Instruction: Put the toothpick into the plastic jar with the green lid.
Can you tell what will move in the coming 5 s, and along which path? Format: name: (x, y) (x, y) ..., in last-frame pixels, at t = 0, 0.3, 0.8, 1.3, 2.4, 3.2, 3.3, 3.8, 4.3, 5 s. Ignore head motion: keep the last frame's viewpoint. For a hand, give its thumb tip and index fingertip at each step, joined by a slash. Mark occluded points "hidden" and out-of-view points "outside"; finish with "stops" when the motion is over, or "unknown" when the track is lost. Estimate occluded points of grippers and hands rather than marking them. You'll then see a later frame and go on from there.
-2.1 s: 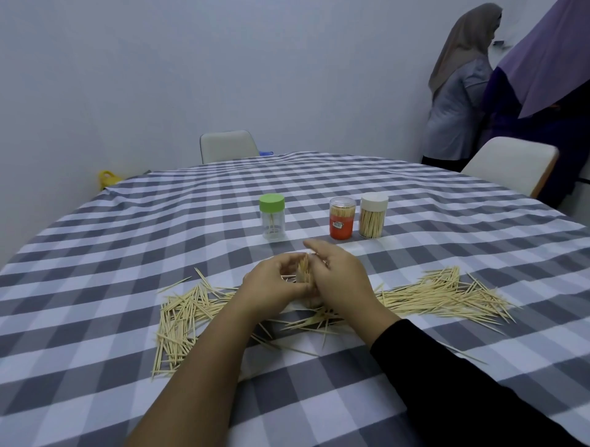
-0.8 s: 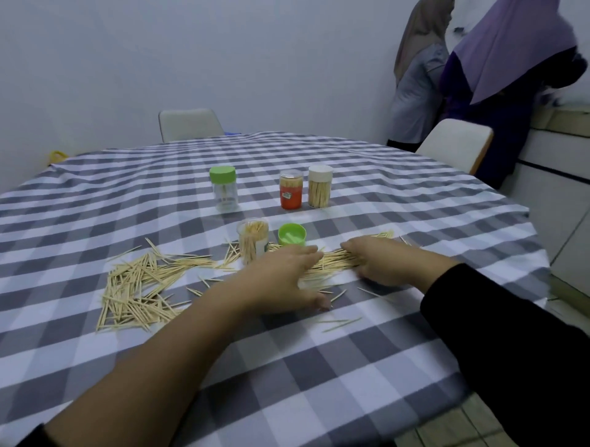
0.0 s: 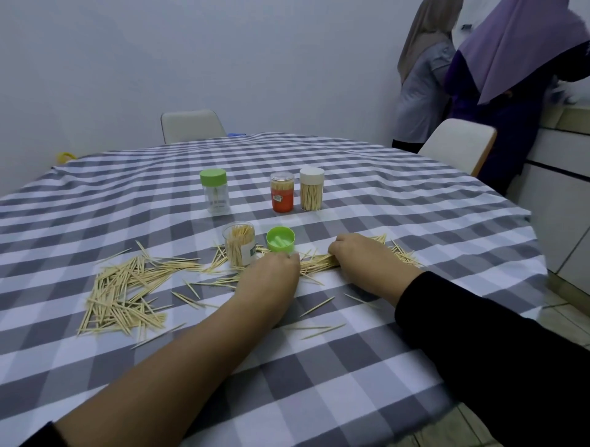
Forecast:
bunch of wooden toothpicks: hidden (294, 226) (206, 188) (227, 210) hidden hidden hidden hidden hidden hidden
bunch of wooden toothpicks: (324, 261) (328, 232) (274, 185) (257, 202) (256, 200) (245, 217) (243, 222) hidden hidden hidden
left hand: (286, 265)/(295, 247) (276, 237)/(286, 235) (212, 186)/(215, 179) (234, 209)/(240, 205) (234, 211)/(227, 196) (232, 218)/(229, 196) (235, 239)/(225, 203) (247, 256)/(248, 220) (249, 257)/(245, 220) (243, 256)/(247, 227)
right hand: (341, 249)/(332, 254) (336, 233)/(328, 241) (273, 177)/(262, 182) (257, 194)/(246, 197) (257, 193)/(247, 196) (242, 206)/(237, 211) (240, 208)/(236, 210) (233, 212)/(233, 201) (242, 211)/(241, 198) (219, 232)/(219, 220)

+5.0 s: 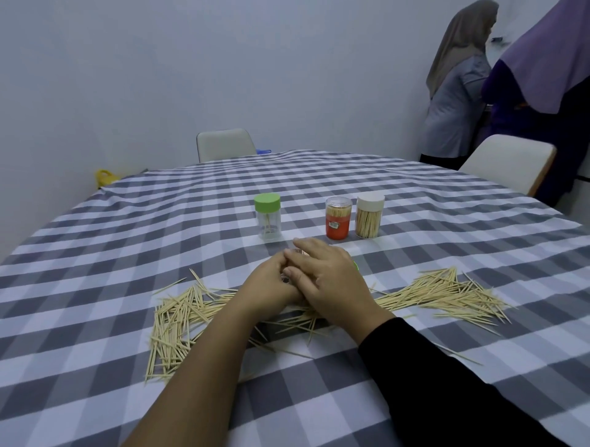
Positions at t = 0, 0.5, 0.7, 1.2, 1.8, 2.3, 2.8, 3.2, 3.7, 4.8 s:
bunch of wooden toothpicks: hidden hidden hidden hidden hidden hidden hidden (371, 281) (283, 229) (292, 246)
bunch of wooden toothpicks: hidden hidden hidden hidden hidden hidden hidden (390, 277) (346, 231) (317, 242)
left hand: (307, 291)/(309, 258) (309, 292)/(304, 246) (317, 286)/(299, 233) (382, 290)/(372, 273) (400, 354)/(393, 347) (386, 306)/(396, 266) (378, 304)/(382, 292) (357, 291)/(368, 272) (286, 230)/(295, 219) (301, 242)/(304, 237)
right hand: (288, 267)/(281, 251) (292, 263)/(293, 245) (300, 246)/(299, 229) (424, 328)/(423, 326) (443, 323)/(440, 330) (429, 286)/(403, 262) (422, 288)/(406, 283) (410, 279)/(391, 279) (341, 225)/(332, 221) (309, 240)/(308, 226)

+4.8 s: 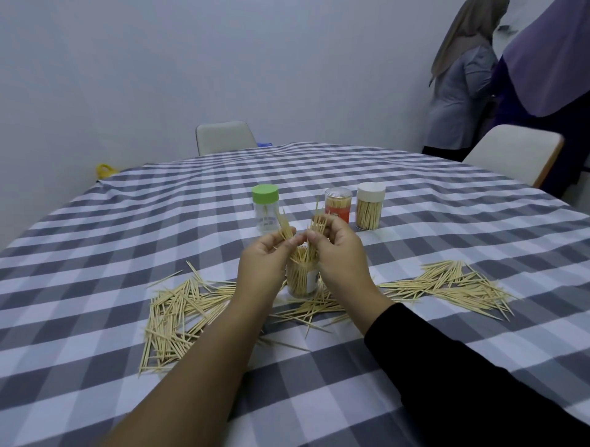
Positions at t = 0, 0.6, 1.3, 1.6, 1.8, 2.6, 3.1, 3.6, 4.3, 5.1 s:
left hand: (298, 233)/(301, 228) (292, 234)/(295, 222) (309, 278)/(265, 217) (308, 281)/(263, 219) (308, 283)/(264, 219) (314, 280)/(306, 235) (326, 267)/(301, 211) (395, 305)/(389, 270) (376, 286)/(383, 280) (399, 286)/(393, 278)
right hand: (307, 231)/(306, 217) (307, 226)/(305, 210) (281, 254)/(285, 211) (292, 239)/(288, 238) (299, 238)/(293, 225) (307, 231)/(294, 224) (332, 220)/(322, 215) (465, 298)/(443, 274) (437, 281)/(424, 282) (420, 279)/(417, 281)

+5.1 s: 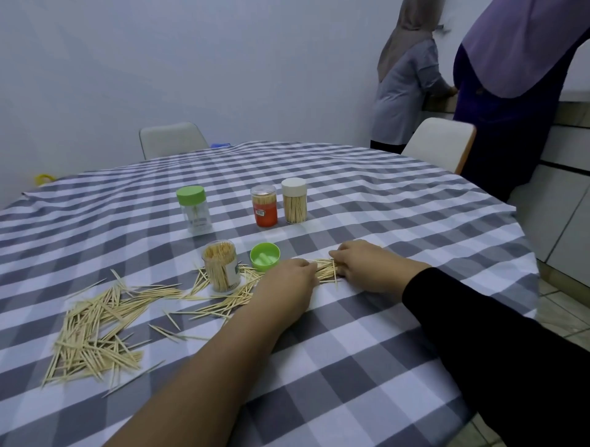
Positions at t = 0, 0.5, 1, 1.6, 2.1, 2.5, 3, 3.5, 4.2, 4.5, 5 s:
bunch of wooden toothpicks: hidden hidden hidden (292, 269) (202, 207) (184, 215) (199, 230) (206, 233) hidden hidden hidden
bunch of wooden toothpicks: hidden hidden (317, 274) (314, 261) (281, 222) (242, 203) (233, 219) (228, 223) hidden hidden hidden
left hand: (316, 273)/(315, 266) (282, 284)/(289, 275) (290, 282)/(293, 274) (276, 285)/(278, 274) (206, 208)/(212, 200) (189, 217)/(192, 208) (207, 231)/(214, 227) (211, 238)/(220, 231) (205, 233)/(214, 235) (217, 273)/(226, 247) (227, 269)/(219, 246)
right hand: (336, 264)/(337, 266) (335, 264)/(325, 265) (327, 267)/(324, 265) (332, 258)/(323, 263) (280, 220)/(269, 229) (239, 198)/(226, 200) (229, 219)/(218, 225) (222, 221)/(213, 225) (217, 228)/(215, 214) (198, 236)/(191, 215) (205, 237)/(207, 222)

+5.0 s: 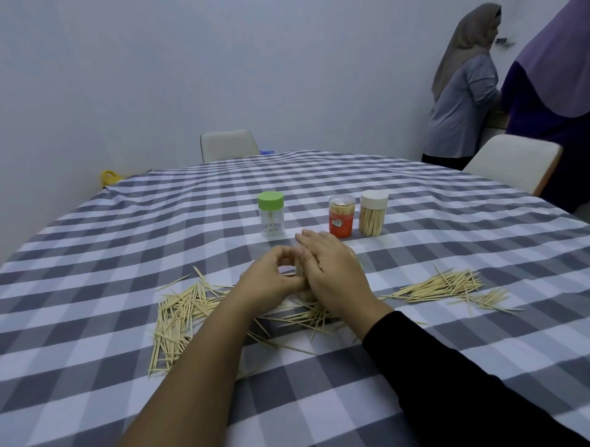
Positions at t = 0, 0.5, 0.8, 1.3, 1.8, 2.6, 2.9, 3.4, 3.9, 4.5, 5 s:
bunch of wooden toothpicks: hidden hidden hidden hidden hidden hidden hidden hidden hidden (316, 238) (273, 221)
bunch of wooden toothpicks: hidden hidden hidden hidden hidden hidden hidden hidden (409, 299) (365, 234) (327, 221)
left hand: (314, 279)/(303, 254) (312, 272)/(301, 258) (310, 271)/(301, 254) (307, 257)/(290, 221) (404, 333)/(374, 275) (328, 317)/(331, 288) (321, 318)/(323, 303) (330, 319)/(333, 299) (330, 317)/(333, 304) (313, 247)/(323, 236) (275, 214)/(286, 213)
right hand: (297, 244)/(294, 229) (300, 254)/(293, 232) (301, 258)/(290, 231) (330, 229)/(322, 229) (432, 300)/(404, 266) (419, 290)/(409, 289) (424, 291)/(413, 294) (426, 293)/(408, 281) (430, 289)/(418, 289) (367, 227)/(355, 234) (325, 217)/(317, 221)

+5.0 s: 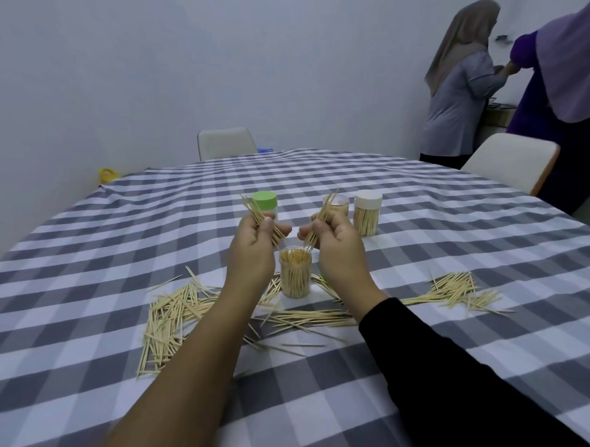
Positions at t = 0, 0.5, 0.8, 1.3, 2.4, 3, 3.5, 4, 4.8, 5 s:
bunch of wooden toothpicks: (264, 222) (283, 240) (288, 243) hidden hidden hidden hidden hidden hidden hidden
bunch of wooden toothpicks: (319, 222) (302, 239) (301, 246) hidden hidden hidden hidden hidden hidden hidden
left hand: (266, 215)/(277, 213) (287, 231)/(296, 237) (294, 238)/(304, 247) (303, 281)/(308, 233) (300, 268)/(299, 237) (306, 272)/(292, 222) (298, 277)/(297, 240) (295, 270)/(293, 240) (391, 282)/(389, 257) (443, 313)/(422, 276)
right hand: (317, 218)/(308, 222) (299, 238)/(291, 241) (299, 242)/(290, 237) (296, 276)/(294, 212) (295, 238)/(287, 219) (318, 234)/(307, 215) (280, 257)/(274, 234) (282, 260)/(278, 243) (435, 269)/(407, 260) (476, 299)/(448, 277)

